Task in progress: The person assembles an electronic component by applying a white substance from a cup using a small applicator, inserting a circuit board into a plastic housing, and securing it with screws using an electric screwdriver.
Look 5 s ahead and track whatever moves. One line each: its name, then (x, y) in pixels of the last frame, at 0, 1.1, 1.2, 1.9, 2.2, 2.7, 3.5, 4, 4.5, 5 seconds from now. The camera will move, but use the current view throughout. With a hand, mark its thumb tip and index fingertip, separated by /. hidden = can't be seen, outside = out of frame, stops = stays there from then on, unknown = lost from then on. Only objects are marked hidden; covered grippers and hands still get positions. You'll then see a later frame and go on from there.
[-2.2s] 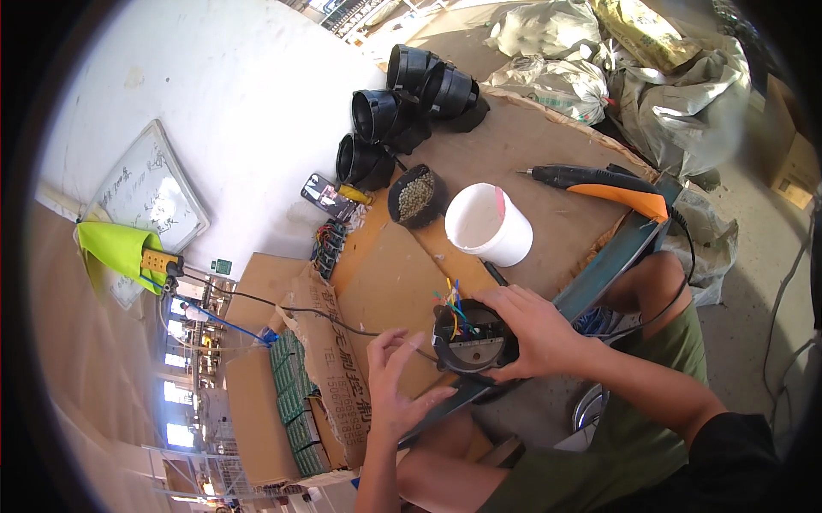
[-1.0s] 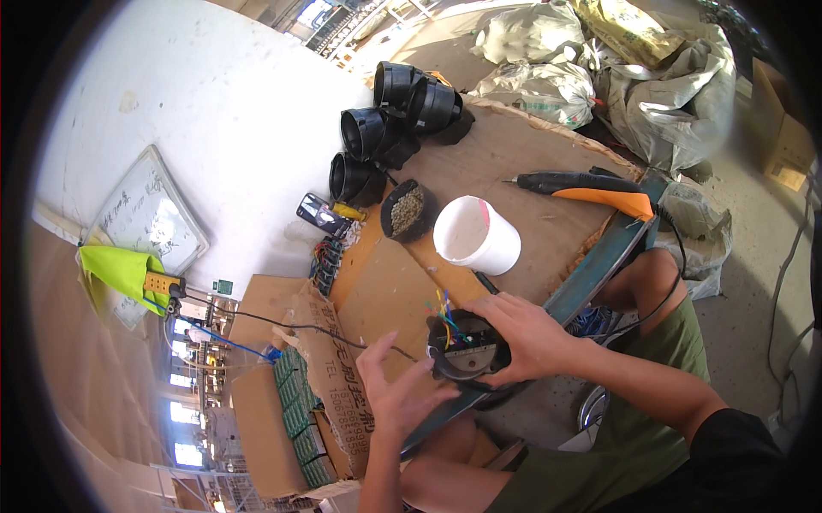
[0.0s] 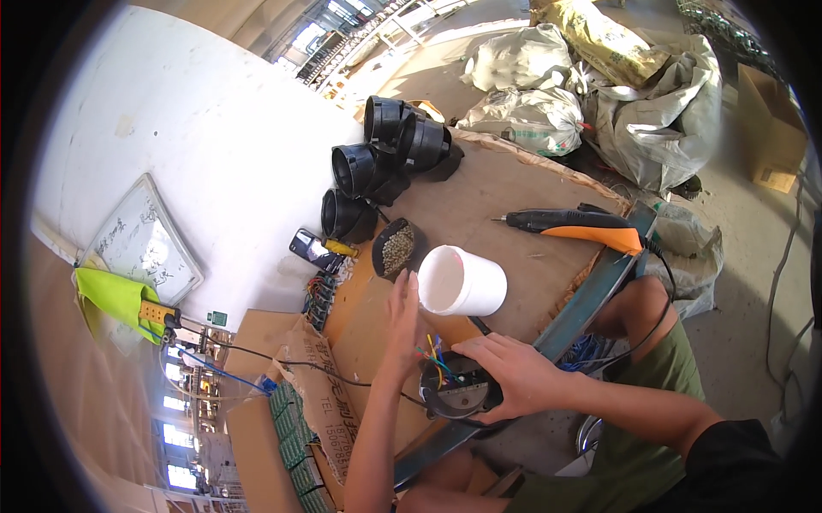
tiny white plastic piece: hidden (385, 325) (390, 329) (382, 381) (378, 408) (433, 471) (448, 475) (461, 483) (465, 460) (467, 480)
left hand: (426, 320)/(414, 272) (379, 353)/(380, 326) (380, 355)/(381, 331) (390, 364)/(386, 342) (365, 413)/(380, 409) (409, 477)/(431, 473) (430, 484)/(446, 473) (450, 495)/(457, 487) (434, 494)/(452, 489) (468, 495)/(459, 475)
right hand: (479, 410)/(458, 348) (479, 409)/(461, 345) (477, 408)/(461, 345) (477, 417)/(460, 344) (453, 432)/(441, 398) (445, 474)/(430, 469) (461, 478)/(450, 474) (474, 480)/(469, 481) (465, 470)/(477, 483) (465, 482)/(484, 490)

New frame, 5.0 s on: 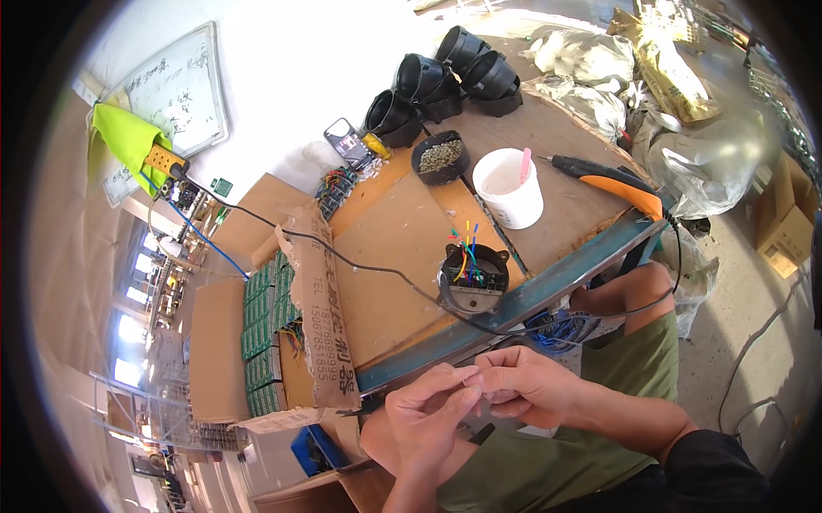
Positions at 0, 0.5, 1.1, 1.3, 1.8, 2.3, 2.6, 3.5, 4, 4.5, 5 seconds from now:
black and orange electric screwdriver: (609, 183) (609, 183) (609, 183) (609, 183) (601, 192) (614, 184) (697, 167) (618, 258) (627, 291) (627, 280) (638, 212)
small metal screw: hidden hidden hidden hidden hidden hidden hidden (482, 312) (491, 317) (490, 322) (492, 245)
left hand: (474, 392)/(469, 367) (457, 375)/(448, 356) (403, 321)/(379, 302) (414, 335)/(392, 316) (406, 181)/(406, 175) (440, 154)/(440, 148) (435, 144)/(435, 150) (453, 310)/(471, 310) (470, 317)/(487, 318) (473, 319)/(483, 333) (474, 331)/(407, 263)
right hand: (477, 374)/(493, 389) (478, 360)/(500, 378) (582, 307)/(589, 322) (653, 261)/(653, 273) (595, 173)/(568, 189) (620, 160)/(596, 176) (706, 147)/(689, 125) (635, 238)/(616, 204) (695, 316)/(643, 206) (671, 269)/(654, 230) (660, 192)/(649, 162)

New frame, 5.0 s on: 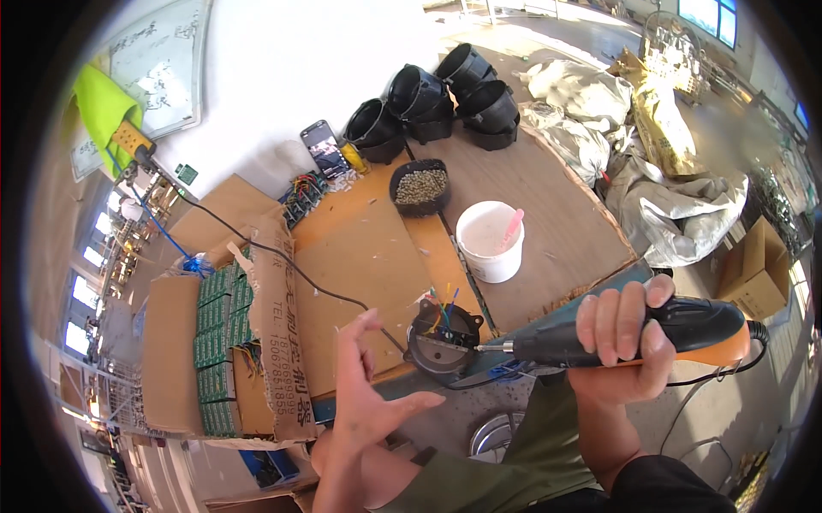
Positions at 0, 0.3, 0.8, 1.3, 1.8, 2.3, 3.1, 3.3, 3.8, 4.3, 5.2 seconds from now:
black and orange electric screwdriver: (627, 336) (567, 316) (514, 330) (522, 342) (503, 352) (511, 344) (492, 351) (489, 346) (511, 359) (466, 375) (501, 360)
left hand: (440, 397)/(378, 318) (442, 389)/(412, 293) (448, 378)/(417, 311) (449, 377)/(418, 316) (447, 376)/(430, 322) (446, 372)/(424, 336) (452, 370)/(430, 323) (455, 367)/(430, 319) (367, 331)/(363, 318) (383, 329)/(389, 314) (394, 345)/(376, 297)
right hand: (654, 331)/(653, 294) (555, 327)/(568, 292) (485, 350)/(506, 317) (478, 346)/(494, 321) (454, 350)/(464, 332) (455, 345)/(466, 321) (448, 345)/(447, 323) (445, 348)/(445, 325) (508, 345)/(529, 304) (506, 354)/(526, 311) (514, 354)/(537, 313)

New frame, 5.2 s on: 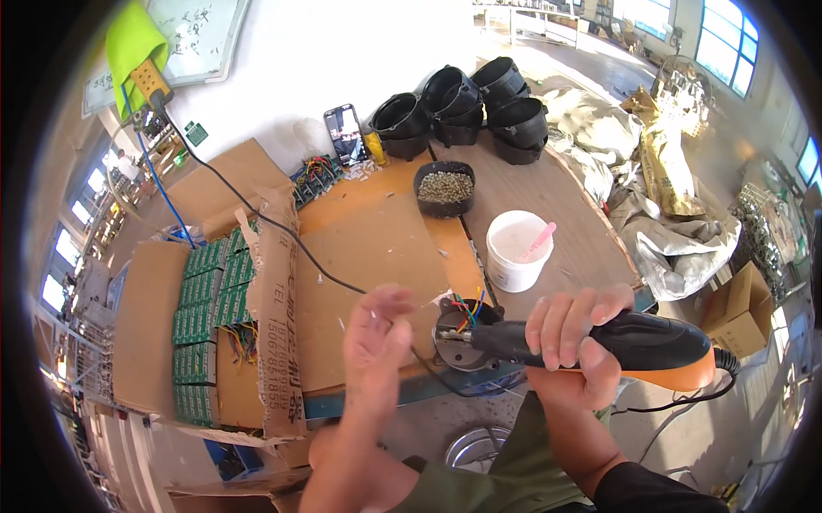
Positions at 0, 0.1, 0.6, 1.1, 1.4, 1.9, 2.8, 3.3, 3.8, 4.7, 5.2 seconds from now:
black round plastic housing with colored wires: (465, 332) (465, 332) (459, 334) (455, 330) (450, 329) (446, 332) (469, 330) (471, 331) (480, 381) (451, 399) (445, 414)
black and orange electric screwdriver: (601, 345) (598, 347) (552, 356) (530, 337) (502, 318) (513, 332) (579, 334) (566, 336) (659, 310) (573, 308) (573, 308)
left hand: (426, 340)/(404, 287) (447, 367)/(408, 287) (469, 376)/(449, 300) (472, 367)/(448, 300) (470, 360)/(452, 303) (474, 358)/(454, 300) (474, 362)/(449, 301) (474, 361)/(452, 304) (482, 391)/(446, 337) (472, 396)/(423, 345) (472, 417)/(434, 358)
right hand: (581, 349)/(600, 312) (551, 350)/(579, 317) (479, 347)/(494, 325) (458, 338)/(470, 316) (440, 330)/(449, 310) (449, 347)/(452, 320) (510, 336)/(526, 310) (495, 335)/(503, 304) (688, 298)/(656, 283) (479, 422)/(485, 359) (477, 430)/(469, 369)

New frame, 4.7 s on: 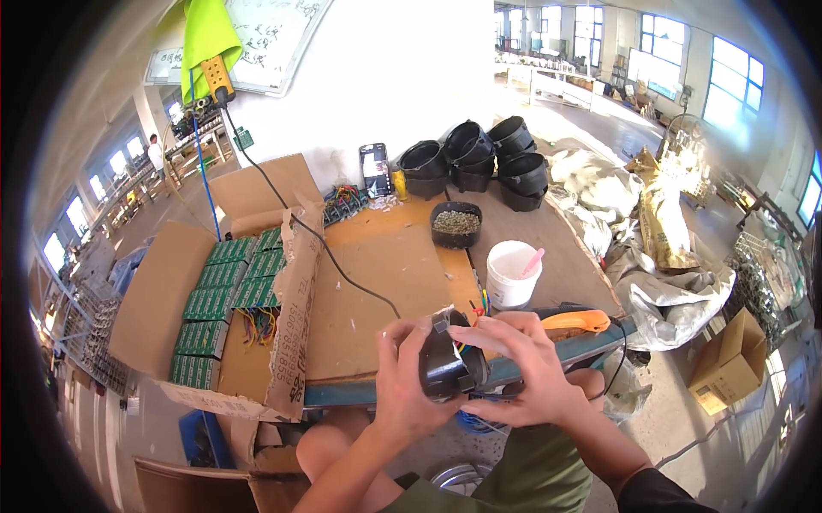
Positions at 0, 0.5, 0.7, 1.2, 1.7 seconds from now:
black round plastic housing with colored wires: (450, 357) (445, 374) (447, 374) (441, 364) (433, 355)
left hand: (464, 385)/(429, 322) (463, 404)/(436, 338) (464, 407)/(438, 339) (454, 397)/(423, 336) (451, 390)/(416, 325)
right hand: (470, 395)/(479, 325) (467, 407)/(465, 336) (468, 405)/(469, 337) (530, 339)/(549, 279) (539, 322)/(536, 281)

